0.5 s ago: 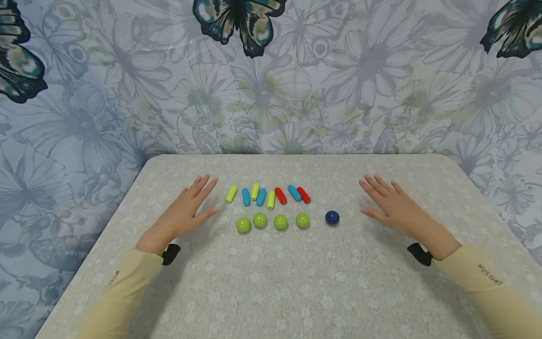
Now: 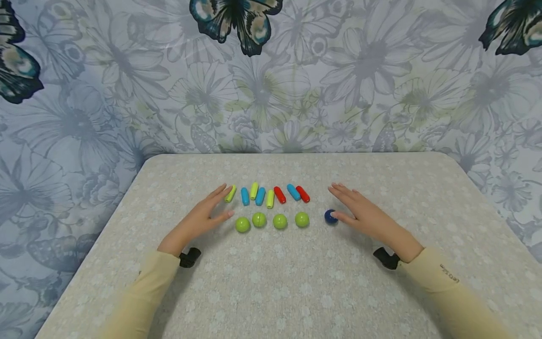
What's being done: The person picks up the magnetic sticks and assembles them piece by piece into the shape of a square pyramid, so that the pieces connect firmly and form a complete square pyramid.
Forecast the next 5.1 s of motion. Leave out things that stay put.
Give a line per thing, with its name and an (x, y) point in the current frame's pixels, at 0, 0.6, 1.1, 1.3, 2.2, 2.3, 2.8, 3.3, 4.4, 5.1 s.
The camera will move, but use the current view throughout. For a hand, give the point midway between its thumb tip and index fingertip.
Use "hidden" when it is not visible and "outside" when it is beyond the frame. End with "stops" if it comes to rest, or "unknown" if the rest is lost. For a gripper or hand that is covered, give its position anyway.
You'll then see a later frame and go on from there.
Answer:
green magnetic ball: (302, 219) (302, 219) (302, 219) (302, 219) (302, 219) (302, 219) (302, 219) (302, 219) (303, 218) (317, 237)
yellow magnetic stick: (230, 193) (230, 193) (230, 193) (230, 193) (231, 192) (231, 192) (231, 193) (227, 192) (289, 243) (289, 245)
left hand: (225, 200) (240, 221) (240, 224) (239, 223) (224, 186) (226, 187) (223, 191) (217, 192) (278, 244) (278, 245)
right hand: (323, 201) (309, 188) (295, 215) (293, 219) (294, 218) (295, 218) (296, 217) (295, 217) (296, 216) (309, 235)

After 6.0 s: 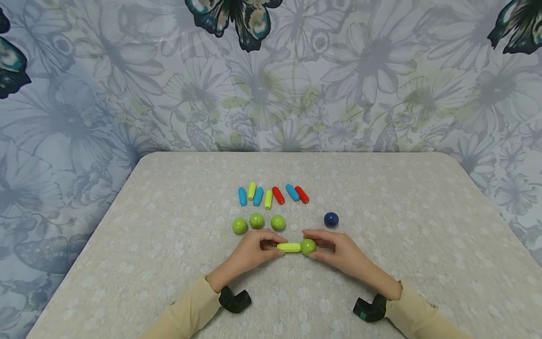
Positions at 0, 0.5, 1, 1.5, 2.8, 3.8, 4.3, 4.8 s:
green magnetic ball: (308, 247) (313, 247) (315, 247) (314, 247) (314, 265) (298, 271) stops
green magnetic ball: (278, 223) (278, 223) (281, 225) (280, 229) (289, 230) (296, 231) stops
yellow magnetic stick: (289, 248) (294, 247) (296, 248) (296, 248) (301, 247) (297, 249) stops
left hand: (278, 247) (273, 222) (280, 225) (279, 227) (284, 227) (283, 222) (237, 184) (238, 192)
right hand: (299, 244) (304, 245) (306, 245) (306, 245) (304, 260) (291, 255) stops

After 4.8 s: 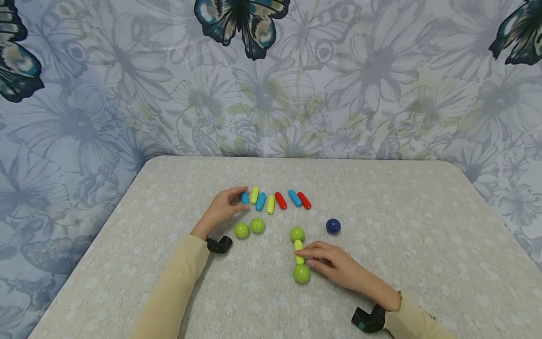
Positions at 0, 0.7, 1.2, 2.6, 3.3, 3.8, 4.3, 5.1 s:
blue magnetic stick: (245, 200) (240, 201) (234, 204) (282, 239) stops
left hand: (242, 196) (236, 199) (229, 203) (277, 237) (280, 238) (259, 222) (254, 225) (261, 231)
right hand: (295, 257) (288, 250) (288, 251) (294, 255) (297, 236) stops

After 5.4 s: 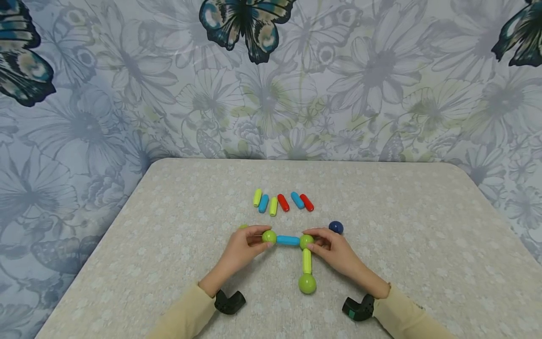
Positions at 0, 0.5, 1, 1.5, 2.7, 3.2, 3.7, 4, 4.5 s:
green magnetic ball: (307, 284) (304, 285) (304, 283) (286, 280) (267, 270) stops
green magnetic ball: (307, 242) (309, 244) (310, 243) (311, 250) (308, 270) stops
green magnetic ball: (269, 237) (273, 237) (274, 236) (283, 226) (303, 232) stops
yellow magnetic stick: (307, 261) (307, 262) (307, 262) (299, 264) (287, 270) stops
blue magnetic stick: (288, 241) (291, 240) (292, 240) (296, 238) (305, 250) stops
left hand: (265, 236) (263, 234) (295, 269) (286, 274) (264, 266) (260, 199) (252, 197) (249, 196) (241, 194)

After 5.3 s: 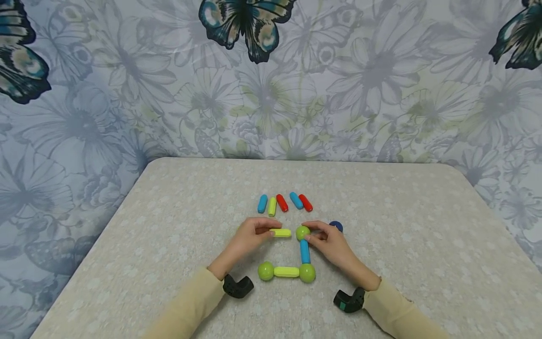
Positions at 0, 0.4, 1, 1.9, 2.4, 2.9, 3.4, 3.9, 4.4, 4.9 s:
green magnetic ball: (243, 232) (243, 232) (243, 232) (267, 234) stops
yellow magnetic stick: (272, 206) (272, 206) (272, 206) (272, 206) (272, 206) (272, 206) (272, 206) (265, 197) (251, 222) (261, 248)
left hand: (271, 229) (276, 230) (245, 220) (262, 234) (262, 232) (261, 199) (267, 207) (261, 197) (245, 218) (253, 246)

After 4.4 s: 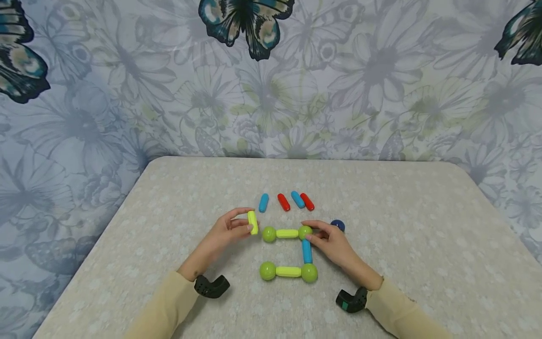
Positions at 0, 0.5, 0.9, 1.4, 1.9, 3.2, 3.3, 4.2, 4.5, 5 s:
yellow magnetic stick: (252, 222) (262, 248) (266, 251) (271, 250) (271, 249) stops
blue magnetic stick: (263, 202) (263, 202) (263, 202) (263, 202) (263, 202) (258, 211) (259, 219) (270, 256) stops
left hand: (246, 217) (255, 246) (259, 248) (260, 237) (262, 238) (254, 207) (255, 214) (266, 253) (266, 252) (265, 225)
right hand: (296, 230) (296, 229) (297, 229) (297, 228) (298, 229) (298, 228) (299, 228) (299, 228) (299, 227) (303, 264)

